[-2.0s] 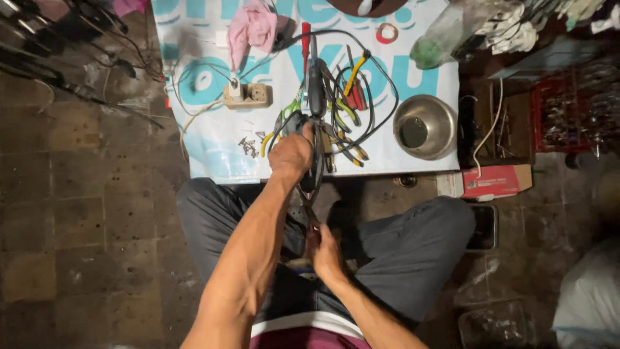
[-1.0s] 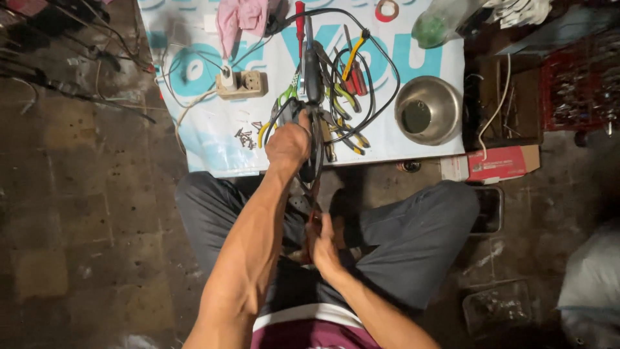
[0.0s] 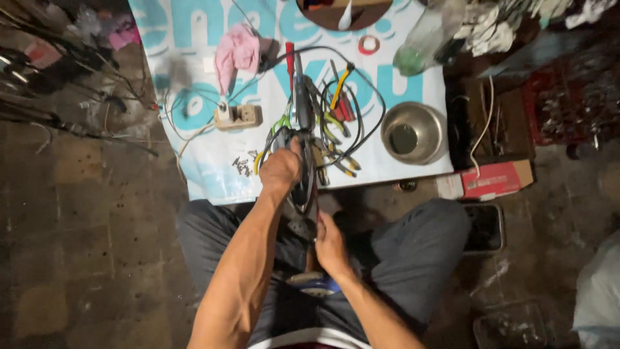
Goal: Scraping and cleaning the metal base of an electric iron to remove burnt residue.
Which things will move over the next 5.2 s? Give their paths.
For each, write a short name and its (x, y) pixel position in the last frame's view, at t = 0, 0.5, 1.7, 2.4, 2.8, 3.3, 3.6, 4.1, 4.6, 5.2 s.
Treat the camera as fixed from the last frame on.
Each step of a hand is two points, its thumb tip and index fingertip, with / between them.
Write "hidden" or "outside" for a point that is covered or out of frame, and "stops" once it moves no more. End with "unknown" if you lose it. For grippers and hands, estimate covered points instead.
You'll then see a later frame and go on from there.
black electric iron: (302, 174) (298, 180) (306, 195) (298, 183) (297, 185) (299, 185) stops
red toothbrush: (318, 211) (346, 188) (342, 97) (328, 164) (330, 162) hidden hidden hidden hidden hidden
left hand: (295, 139)/(288, 165) (295, 148)/(288, 168) (304, 161)/(298, 184) (293, 156)/(285, 177) (293, 156)/(287, 176) (294, 155)/(288, 175) (294, 155)/(288, 175) (291, 154)/(285, 175) (297, 151)/(290, 170) (296, 154)/(291, 176)
right hand: (318, 224)/(317, 213) (330, 198)/(337, 192) (343, 113)/(351, 110) (319, 177)/(329, 174) (332, 175)/(332, 169) (313, 206)/(309, 194) (317, 196)/(311, 183) (313, 205)/(304, 197) (317, 187)/(311, 171) (321, 198)/(316, 186)

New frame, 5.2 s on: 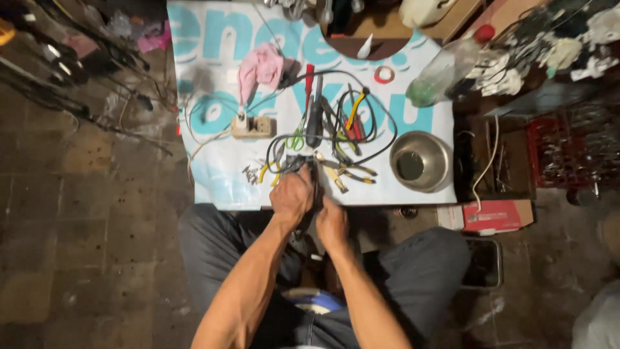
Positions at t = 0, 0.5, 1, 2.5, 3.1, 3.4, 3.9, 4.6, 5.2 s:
red toothbrush: hidden hidden hidden (362, 170) (367, 161) stops
yellow toothbrush: (356, 109) (356, 109) (356, 109) (356, 109) (359, 104) (377, 107) (320, 195) (319, 164) (320, 164)
right hand: (324, 211)/(320, 199) (320, 229)/(318, 220) (323, 211)/(320, 202) (361, 194)/(360, 175) (342, 117)/(354, 114) (373, 124)/(372, 120) (322, 215)/(321, 204) (321, 189)/(314, 178) (321, 184)/(318, 175)

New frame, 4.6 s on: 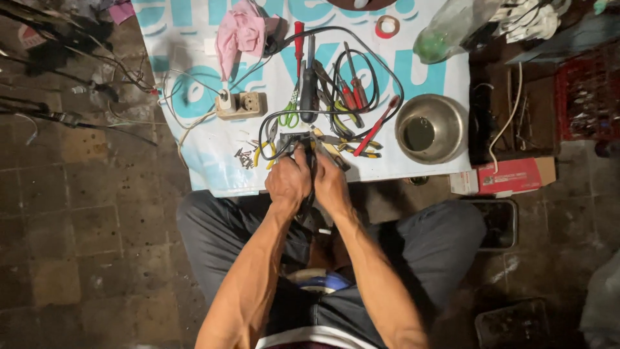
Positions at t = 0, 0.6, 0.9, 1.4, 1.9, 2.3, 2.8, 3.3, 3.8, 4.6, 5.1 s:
yellow toothbrush: (314, 147) (315, 147) (316, 157) (317, 150) (317, 142) hidden hidden hidden hidden (316, 193) (317, 196)
right hand: (320, 169)/(312, 157) (319, 164)/(316, 153) (324, 171)/(320, 161) (322, 175)/(313, 166) (322, 156)/(314, 148) (318, 170)/(311, 162) (323, 174)/(315, 164) (320, 161)/(312, 153) (321, 154)/(312, 150) (319, 206)/(316, 201) (323, 211)/(320, 206)

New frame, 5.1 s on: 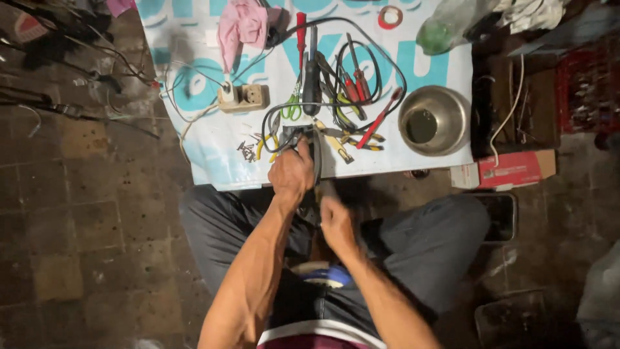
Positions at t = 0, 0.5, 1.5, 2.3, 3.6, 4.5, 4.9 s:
yellow toothbrush: (319, 194) (319, 199) (314, 204) (307, 210) (316, 194) hidden hidden
right hand: (324, 209)/(322, 204) (320, 206)/(318, 201) (320, 215)/(316, 211) (318, 228)/(316, 226) (316, 212)/(317, 202) (325, 158)/(319, 159) (325, 180)/(324, 177)

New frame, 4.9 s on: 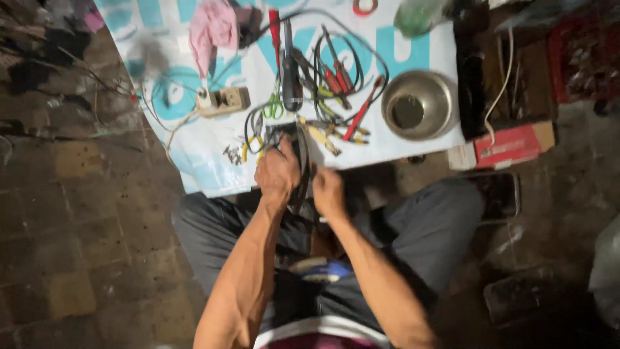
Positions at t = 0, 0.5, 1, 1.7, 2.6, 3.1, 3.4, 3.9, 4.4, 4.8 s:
yellow toothbrush: hidden (309, 172) (303, 135) (303, 146) hidden hidden hidden (322, 132) (364, 83) (364, 83)
pink cloth: (213, 28) (213, 28) (213, 28) (213, 28) (213, 28) (213, 28) (213, 28) (213, 28) (213, 28) (225, 74)
left hand: (286, 138)/(283, 160) (286, 142)/(283, 163) (289, 141)/(286, 163) (288, 141)/(285, 162) (287, 137)/(286, 159) (290, 131)/(286, 155) (291, 135)/(288, 159) (289, 141)/(287, 163) (303, 148)/(303, 168) (302, 153)/(298, 155)
right hand: (315, 177)/(315, 174) (314, 186)/(311, 182) (310, 149)/(305, 142) (311, 156)/(307, 152) (312, 188)/(306, 191) (316, 191)/(313, 193) (317, 195)/(313, 195) (335, 141)/(336, 132) (232, 70)/(229, 58) (232, 54)/(249, 46)

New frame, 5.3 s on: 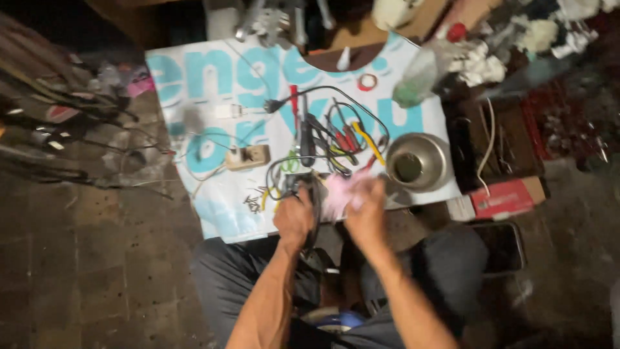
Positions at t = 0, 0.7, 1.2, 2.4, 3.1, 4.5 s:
pink cloth: (347, 192) (327, 205) (322, 172) (318, 239) (319, 238) (318, 250)
left hand: (303, 187)/(299, 209) (305, 181)/(301, 201) (305, 177)/(302, 200) (303, 179)/(297, 196) (304, 179)/(297, 195) (310, 178)/(306, 197)
right hand: (347, 201)/(348, 190) (322, 215)/(316, 207) (315, 188)/(314, 185) (308, 238)/(310, 235) (316, 242)/(311, 247) (331, 244)/(328, 235)

